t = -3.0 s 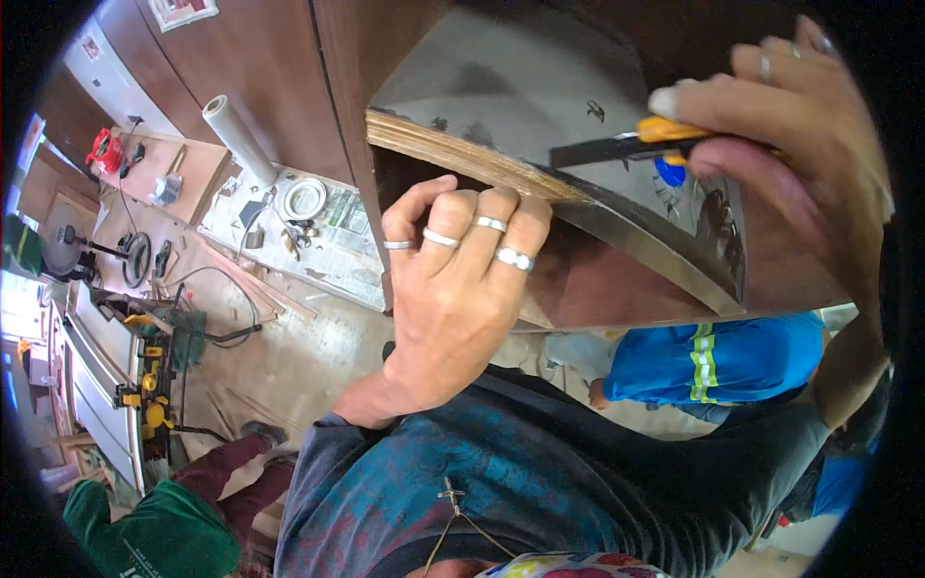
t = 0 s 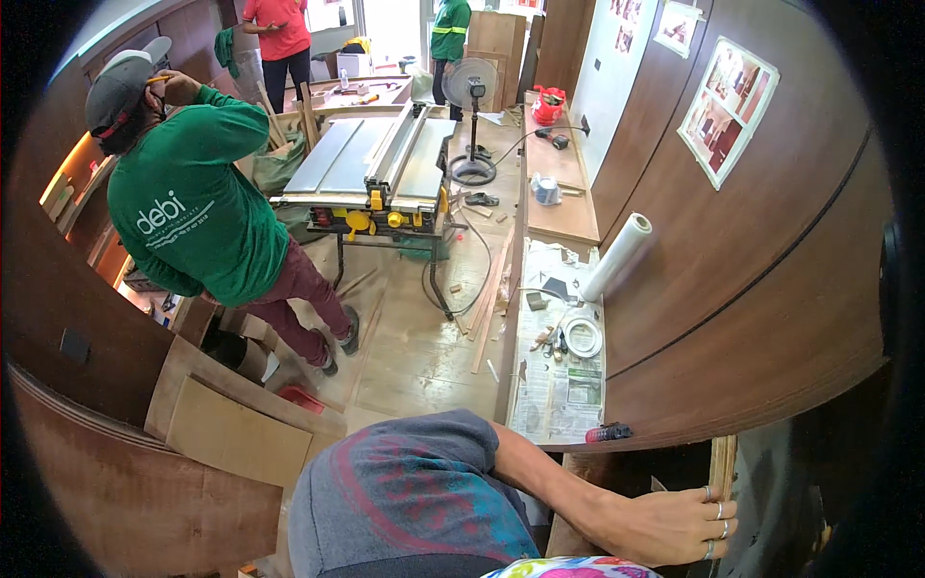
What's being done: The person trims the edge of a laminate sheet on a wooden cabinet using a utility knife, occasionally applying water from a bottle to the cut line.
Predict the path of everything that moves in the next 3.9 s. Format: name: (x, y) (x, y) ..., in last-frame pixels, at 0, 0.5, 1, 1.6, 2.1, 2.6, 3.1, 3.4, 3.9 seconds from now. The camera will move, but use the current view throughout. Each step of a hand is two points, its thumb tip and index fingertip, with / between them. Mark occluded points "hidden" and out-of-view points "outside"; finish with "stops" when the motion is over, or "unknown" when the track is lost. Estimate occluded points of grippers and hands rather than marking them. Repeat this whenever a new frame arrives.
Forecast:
brown laminate edge strip: hidden hidden outside (700, 577) (706, 550) (708, 555) (708, 536) (710, 547) (707, 570)
left hand: (693, 557)/(719, 543) (705, 554)/(723, 540) (683, 559)/(700, 545) (678, 557)/(701, 550) (707, 522)/(715, 528) (710, 528)/(720, 526) (720, 472)/(736, 485) (699, 514)/(721, 516) (614, 570)/(699, 564)

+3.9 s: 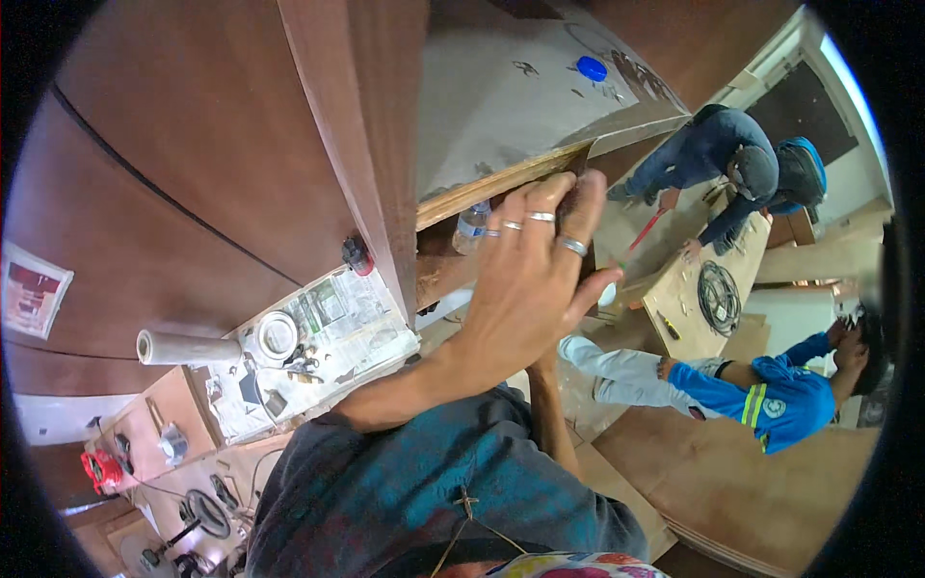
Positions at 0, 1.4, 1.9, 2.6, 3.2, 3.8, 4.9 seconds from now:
yellow utility knife: hidden (509, 236) (525, 231) (511, 249) (515, 228) (538, 219) (663, 186)
brown laminate edge strip: (596, 150) (596, 182) (601, 179) (598, 176) (594, 175) (610, 182) (587, 152)
left hand: (610, 281)/(599, 176) (639, 309)/(631, 262) (647, 302)/(630, 255) (654, 296)/(634, 233) (650, 298)/(621, 260) (653, 293)/(629, 255) (589, 171)/(558, 158)
right hand: (525, 292)/(530, 270) (484, 245)/(507, 227) (502, 235)/(533, 212) (486, 258)/(516, 233) (511, 236)/(528, 209) (521, 223)/(539, 201) (661, 194)/(656, 171)

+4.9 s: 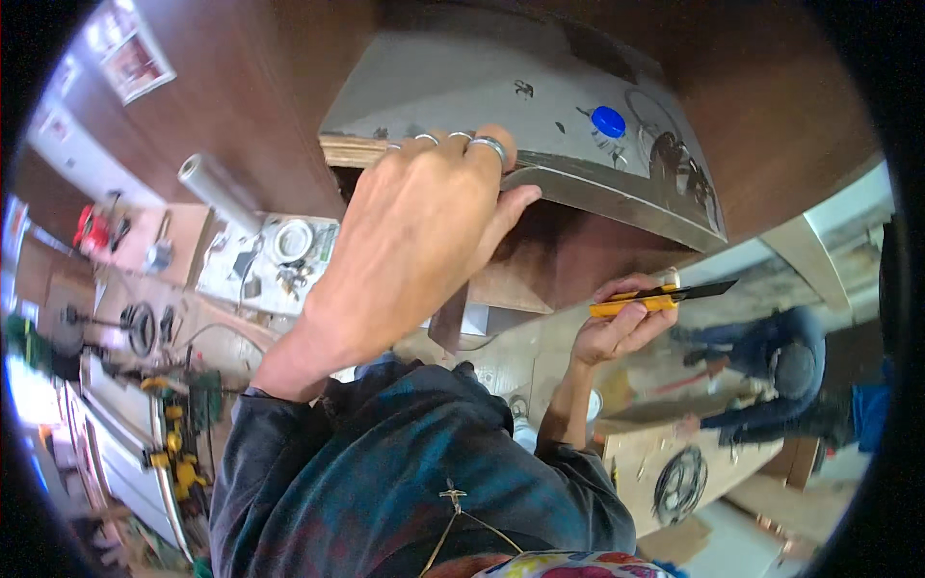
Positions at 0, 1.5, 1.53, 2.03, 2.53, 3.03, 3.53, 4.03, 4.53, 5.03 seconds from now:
yellow utility knife: (653, 299) (612, 140) (617, 141) (625, 154) (681, 131) (643, 124) (593, 145) (644, 246) (669, 316) (553, 285)
brown laminate edge strip: (528, 176) (550, 190) (553, 191) (561, 199) (568, 197) (557, 197) (550, 195) (543, 194) (494, 196) (494, 196)
left hand: (519, 195)/(491, 167) (508, 200)/(505, 190) (508, 200)/(504, 190) (503, 216)/(513, 195) (508, 226)/(520, 191) (503, 233)/(513, 191) (498, 228)/(510, 191) (499, 205)/(497, 189) (379, 271)/(372, 249) (476, 284)/(454, 227)
right hand: (644, 303)/(658, 281) (642, 136)/(627, 131) (639, 136)/(623, 132) (649, 152)/(644, 133) (714, 142)/(695, 110) (667, 125)/(661, 114) (623, 118)/(625, 106) (774, 265)/(770, 231) (683, 325)/(663, 298) (559, 298)/(551, 273)

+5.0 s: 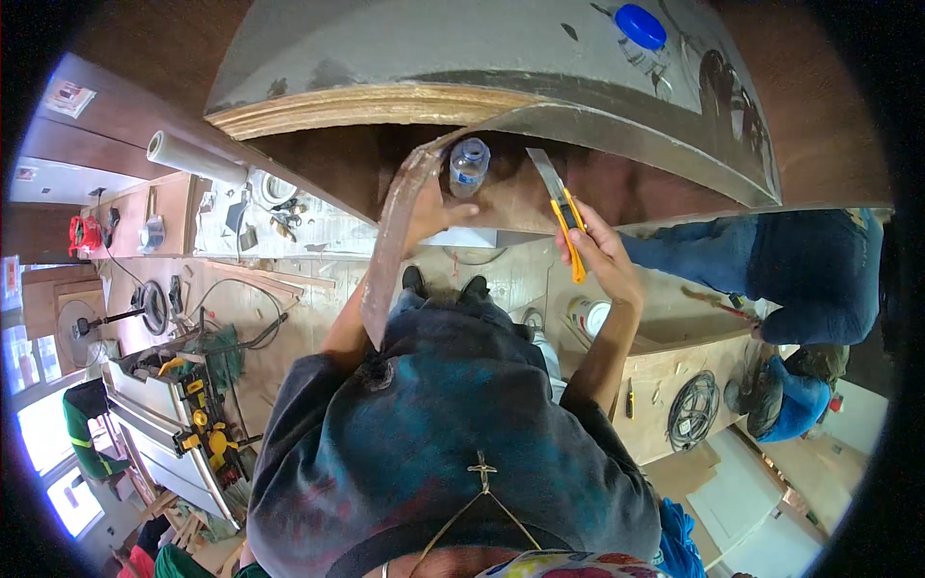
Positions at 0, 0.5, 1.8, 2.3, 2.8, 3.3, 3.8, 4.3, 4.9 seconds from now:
yellow utility knife: (564, 214) (576, 211) (538, 207) (557, 213) (620, 238) (698, 281) (742, 180) (745, 158) (749, 131)
clear plastic water bottle: (467, 168) (475, 159) (485, 166) (489, 174) (513, 198) (554, 237) (539, 229) stops
left hand: (477, 209)/(446, 147) (462, 174)/(455, 142) (452, 157)/(494, 139) (460, 172)/(494, 144) (506, 229)/(528, 168) (543, 284)/(584, 211) (532, 277)/(559, 203) (529, 269)/(554, 203) (529, 274)/(562, 204)
right hand: (572, 230)/(561, 200) (587, 231)/(582, 211) (547, 218)/(544, 206) (572, 225)/(567, 208) (639, 266)/(630, 240) (710, 311)/(708, 262) (779, 230)/(778, 175) (783, 203)/(777, 142) (804, 160)/(779, 100)

